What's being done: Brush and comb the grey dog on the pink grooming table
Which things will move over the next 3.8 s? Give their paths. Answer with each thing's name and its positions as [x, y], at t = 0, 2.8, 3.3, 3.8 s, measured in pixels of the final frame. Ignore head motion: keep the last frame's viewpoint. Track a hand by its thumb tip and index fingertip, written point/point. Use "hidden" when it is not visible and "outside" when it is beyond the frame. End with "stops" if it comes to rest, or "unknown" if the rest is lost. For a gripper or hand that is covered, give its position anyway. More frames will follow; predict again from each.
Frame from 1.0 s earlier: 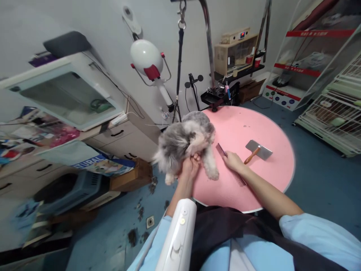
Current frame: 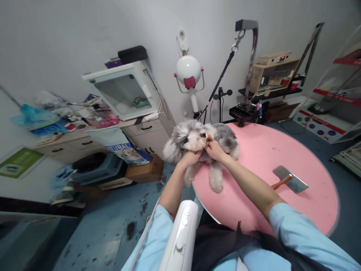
grey and white dog: [204, 143] [234, 140] [244, 140] [241, 132]
slicker brush with wooden handle: [289, 179] [281, 184] [275, 184] [253, 166]
left hand: [203, 150]/[202, 145] [226, 151]/[224, 146] [238, 151]/[238, 156] [244, 149]/[242, 149]
right hand: [203, 146]/[204, 152] [282, 189]/[277, 187] [264, 176]/[262, 168] [247, 183]/[239, 172]

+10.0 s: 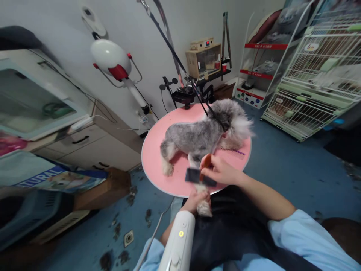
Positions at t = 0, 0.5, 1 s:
slicker brush with wooden handle: [201, 174] [197, 162] [205, 159]
left hand: [206, 191]/[206, 192] [211, 198]/[209, 201] [216, 202]/[209, 192]
right hand: [203, 160]/[203, 157] [197, 162]/[200, 161] [203, 170]/[204, 167]

